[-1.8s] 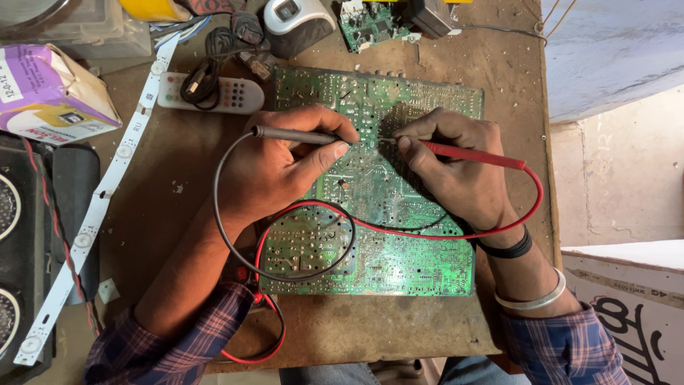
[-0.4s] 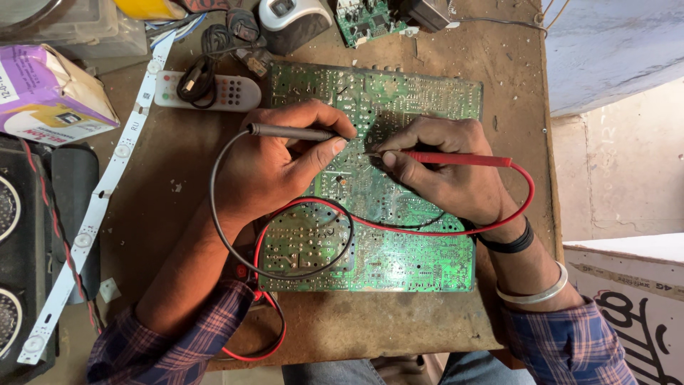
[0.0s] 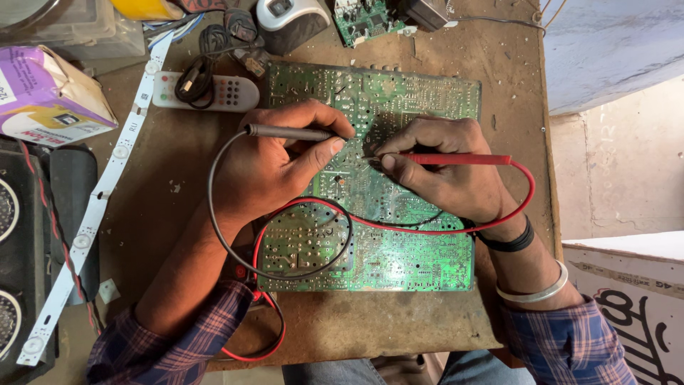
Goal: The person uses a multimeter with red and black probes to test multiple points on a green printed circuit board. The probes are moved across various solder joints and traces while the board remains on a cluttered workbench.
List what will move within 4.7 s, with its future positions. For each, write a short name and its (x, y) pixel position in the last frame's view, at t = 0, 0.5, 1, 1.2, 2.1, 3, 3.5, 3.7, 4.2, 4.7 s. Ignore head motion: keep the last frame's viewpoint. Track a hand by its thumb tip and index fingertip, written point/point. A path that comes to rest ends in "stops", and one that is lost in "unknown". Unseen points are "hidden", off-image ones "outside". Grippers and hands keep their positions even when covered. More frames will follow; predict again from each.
red multimeter probe: (442, 159) (451, 162) (417, 183) (407, 182) (403, 180) (407, 183) (434, 178) (435, 178) (448, 173) (450, 172)
right hand: (387, 165)/(385, 158) (400, 171)/(392, 166) (375, 184)/(369, 172) (369, 186)/(362, 172) (361, 187)/(353, 171) (363, 189)/(356, 173) (392, 181)/(383, 179) (395, 184)/(386, 182) (405, 181)/(400, 179) (408, 180)/(403, 182)

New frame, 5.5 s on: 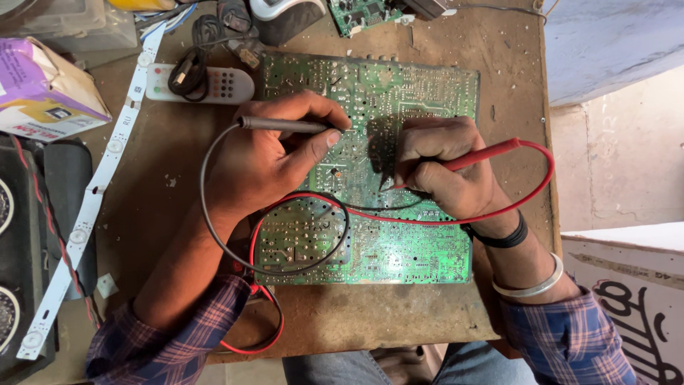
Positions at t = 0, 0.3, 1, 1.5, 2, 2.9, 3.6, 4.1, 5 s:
red multimeter probe: (456, 164) (454, 167) (448, 165) (495, 151) (474, 164) (471, 164) (468, 161) (490, 153) (465, 167)
right hand: (415, 179)/(413, 179) (414, 183)/(412, 186) (409, 184)/(412, 180) (448, 157)/(435, 161) (424, 174)/(428, 178) (432, 180)/(441, 178) (425, 178)/(435, 181) (439, 170)/(441, 177) (430, 183)/(437, 185)

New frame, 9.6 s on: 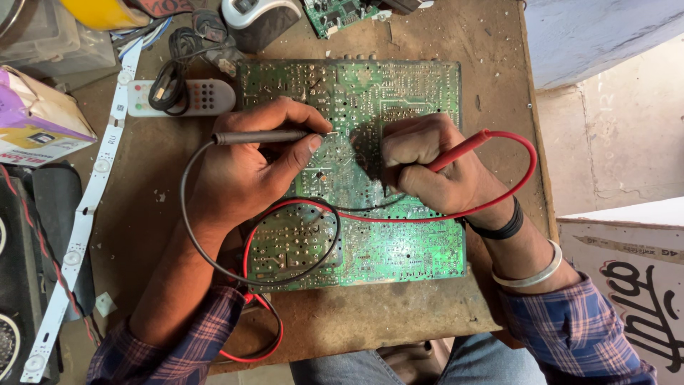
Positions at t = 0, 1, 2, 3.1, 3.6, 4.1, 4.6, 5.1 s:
red multimeter probe: (442, 161) (440, 162) (441, 159) (434, 160) (434, 149) (419, 155) (419, 153) (405, 152)
black multimeter probe: (268, 136) (270, 137) (270, 137) (270, 136) (271, 138) (271, 137) (274, 135) (258, 146)
right hand: (408, 179)/(417, 180) (407, 181)/(416, 182) (395, 178)/(399, 181) (398, 175)/(395, 177) (390, 146)/(383, 146) (379, 158)/(371, 157) (369, 153)/(361, 148) (366, 172)/(360, 124)

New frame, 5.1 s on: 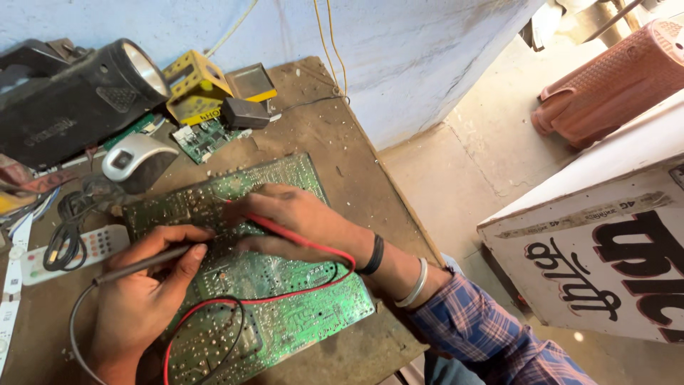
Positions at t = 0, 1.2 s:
black multimeter probe: (150, 262) (162, 255)
right hand: (242, 251)/(226, 218) (230, 258)/(221, 216)

